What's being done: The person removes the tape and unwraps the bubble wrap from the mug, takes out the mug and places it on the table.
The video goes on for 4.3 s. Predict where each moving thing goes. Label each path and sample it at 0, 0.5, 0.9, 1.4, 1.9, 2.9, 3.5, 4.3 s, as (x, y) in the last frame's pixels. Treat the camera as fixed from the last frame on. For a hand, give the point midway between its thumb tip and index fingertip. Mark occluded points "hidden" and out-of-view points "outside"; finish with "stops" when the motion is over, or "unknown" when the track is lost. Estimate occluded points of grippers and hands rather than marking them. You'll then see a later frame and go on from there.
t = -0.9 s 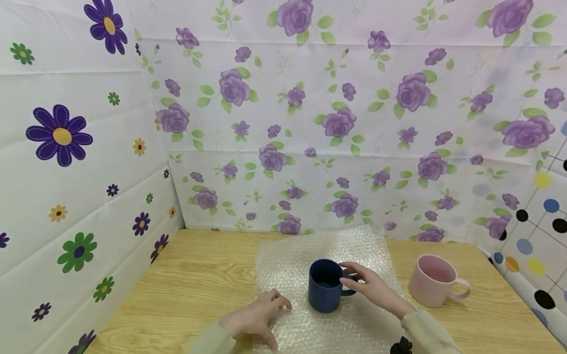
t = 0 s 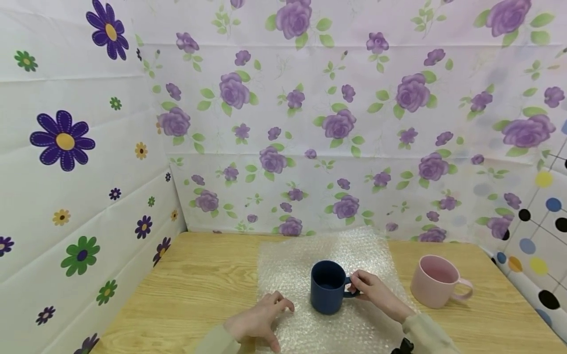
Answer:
dark blue mug: (328, 287) (332, 287) (345, 290) (371, 291) (399, 296) (443, 307) (453, 315) (456, 318)
right hand: (345, 277) (352, 280) (365, 284) (393, 288) (423, 293) (467, 303) (473, 309) (475, 316)

